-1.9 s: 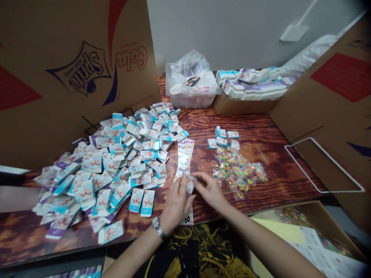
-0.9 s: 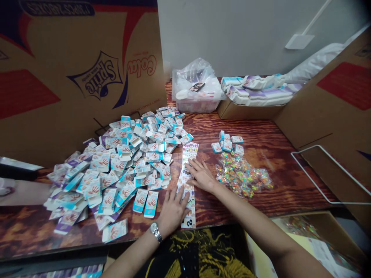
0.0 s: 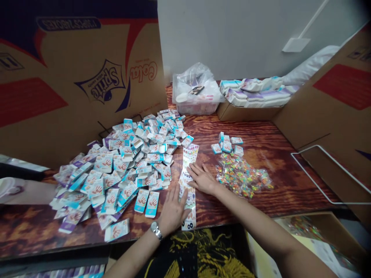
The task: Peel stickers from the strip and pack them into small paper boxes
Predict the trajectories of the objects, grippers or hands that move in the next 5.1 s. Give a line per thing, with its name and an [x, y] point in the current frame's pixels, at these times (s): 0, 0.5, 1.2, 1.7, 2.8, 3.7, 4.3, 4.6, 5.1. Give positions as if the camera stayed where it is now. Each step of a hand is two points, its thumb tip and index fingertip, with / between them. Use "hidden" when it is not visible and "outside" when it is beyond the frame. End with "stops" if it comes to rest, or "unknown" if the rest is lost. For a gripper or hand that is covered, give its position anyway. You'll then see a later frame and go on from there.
long colorful sticker strip: [188, 185] [188, 186] [189, 186] [193, 187] [200, 177] [188, 188] [196, 193] [221, 161] [220, 159]
left hand: [189, 209]/[189, 191] [192, 211]/[189, 193] [192, 206]/[192, 194] [190, 183]/[189, 178] [184, 172]/[196, 177] [190, 200]/[193, 188] [197, 193]/[196, 187] [200, 193]/[199, 188] [198, 195]/[198, 190]
right hand: [189, 183]/[186, 169] [190, 184]/[189, 169] [193, 181]/[189, 174] [198, 176]/[193, 175] [209, 191]/[204, 190] [193, 203]/[186, 198] [199, 191]/[196, 190] [225, 160]/[222, 161] [223, 158]/[221, 161]

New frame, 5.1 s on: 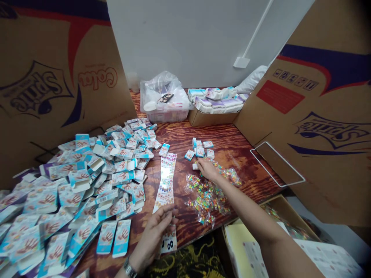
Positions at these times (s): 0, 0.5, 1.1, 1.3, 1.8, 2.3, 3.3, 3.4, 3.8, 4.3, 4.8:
small blue and white paper box: [164, 150] [164, 150] [164, 150] [165, 149] [171, 152] [166, 191] [169, 197] [169, 198] [166, 200] [169, 199] [165, 201]
long colorful sticker strip: [195, 166] [192, 174] [186, 174] [185, 171] [192, 164] [179, 180] hidden hidden hidden hidden hidden
left hand: [174, 214]/[174, 206] [170, 215]/[172, 207] [172, 197]/[173, 191] [170, 160]/[167, 154] [171, 156]/[173, 153] [160, 187]/[163, 188] [171, 204]/[168, 190] [175, 210]/[167, 189] [167, 207]/[166, 190] [169, 208]/[171, 192] [164, 209]/[162, 186]
right hand: [197, 165]/[196, 168] [194, 170]/[194, 171] [187, 174]/[191, 175] [186, 171]/[188, 171] [196, 166]/[192, 165] [182, 190]/[175, 190] [178, 188]/[172, 183] [177, 189]/[172, 183] [174, 199]/[168, 194] [172, 198]/[169, 189] [170, 196]/[169, 194]

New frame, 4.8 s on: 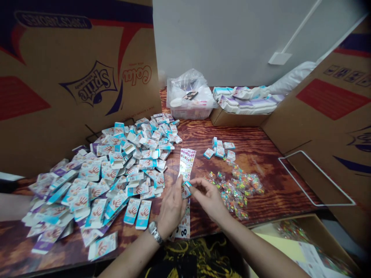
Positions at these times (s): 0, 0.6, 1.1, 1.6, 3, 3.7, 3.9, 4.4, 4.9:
small blue and white paper box: [186, 190] [186, 183] [187, 185] [206, 141] stops
long colorful sticker strip: hidden hidden hidden [184, 186] [183, 198] [185, 198] [187, 190] [183, 193] [200, 186]
left hand: [183, 198]/[184, 177] [182, 194]/[181, 175] [186, 194]/[181, 174] [186, 212]/[188, 198] [182, 187]/[179, 184] [181, 187]/[187, 187] [191, 202]/[191, 201] [184, 194]/[187, 195] [190, 200]/[186, 189]
right hand: [191, 186]/[189, 185] [190, 191]/[185, 175] [191, 181]/[186, 173] [181, 187]/[184, 167] [198, 168]/[196, 172] [195, 193]/[189, 190] [195, 179]/[190, 178] [187, 204]/[182, 202] [203, 184]/[202, 186]

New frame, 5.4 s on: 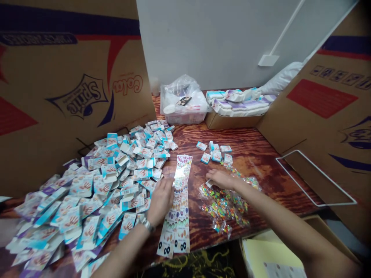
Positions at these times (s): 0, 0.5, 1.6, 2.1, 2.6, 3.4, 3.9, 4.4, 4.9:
small blue and white paper box: hidden [168, 153] [178, 213] [176, 212] [177, 207] stops
long colorful sticker strip: [209, 183] [213, 174] [187, 210] hidden hidden hidden hidden hidden hidden
left hand: [172, 187]/[176, 178] [168, 157]/[167, 156] [183, 220]/[184, 202] [183, 217]/[180, 202] [174, 210]/[177, 195] [174, 211]/[180, 195] [176, 213]/[181, 197] [174, 212]/[177, 196] [173, 212]/[177, 196]
right hand: [210, 181]/[209, 182] [214, 174]/[212, 176] [191, 209]/[190, 212] [189, 212]/[181, 210] [189, 206]/[178, 201] [186, 205]/[185, 200] [186, 207]/[185, 208] [183, 206]/[179, 203] [182, 204]/[184, 196]

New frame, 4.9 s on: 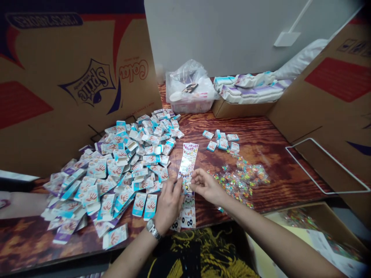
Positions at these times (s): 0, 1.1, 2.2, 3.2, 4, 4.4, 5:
small blue and white paper box: [186, 185] [188, 186] [194, 175] [221, 154] stops
long colorful sticker strip: hidden hidden hidden [181, 174] [180, 192] [189, 196] [209, 175]
left hand: [181, 192]/[185, 178] [184, 193]/[188, 182] [188, 198]/[184, 178] [172, 185]/[187, 189] [187, 202]/[189, 192] [189, 199]/[191, 192] [188, 195]/[191, 191]
right hand: [190, 185]/[192, 179] [191, 187]/[188, 180] [204, 170]/[199, 165] [191, 188]/[181, 181] [188, 203]/[179, 195] [189, 199]/[187, 189] [212, 174]/[206, 172]

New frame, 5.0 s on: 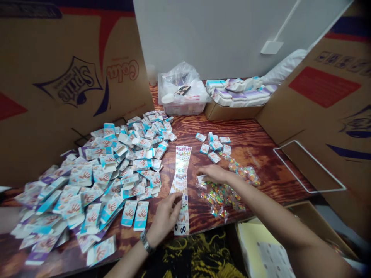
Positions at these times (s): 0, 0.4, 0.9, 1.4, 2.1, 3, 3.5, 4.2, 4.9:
small blue and white paper box: [155, 180] [158, 181] [160, 183] [171, 189] [175, 189] [179, 186] [177, 190] [176, 189] [180, 190]
long colorful sticker strip: [202, 178] [201, 176] [193, 175] [179, 187] hidden hidden hidden hidden hidden
left hand: [180, 201]/[183, 196] [157, 181]/[164, 173] [156, 176]/[163, 175] [173, 197]/[173, 183] [173, 196]/[173, 181] [176, 199]/[181, 185] [174, 197]/[177, 183] [175, 195]/[170, 177] [180, 199]/[174, 178]
right hand: [204, 177]/[198, 175] [202, 177]/[199, 173] [195, 177]/[193, 177] [184, 190]/[181, 190] [181, 185]/[183, 178] [181, 190]/[181, 178] [181, 190]/[177, 186] [182, 194]/[174, 183] [185, 185]/[181, 179]

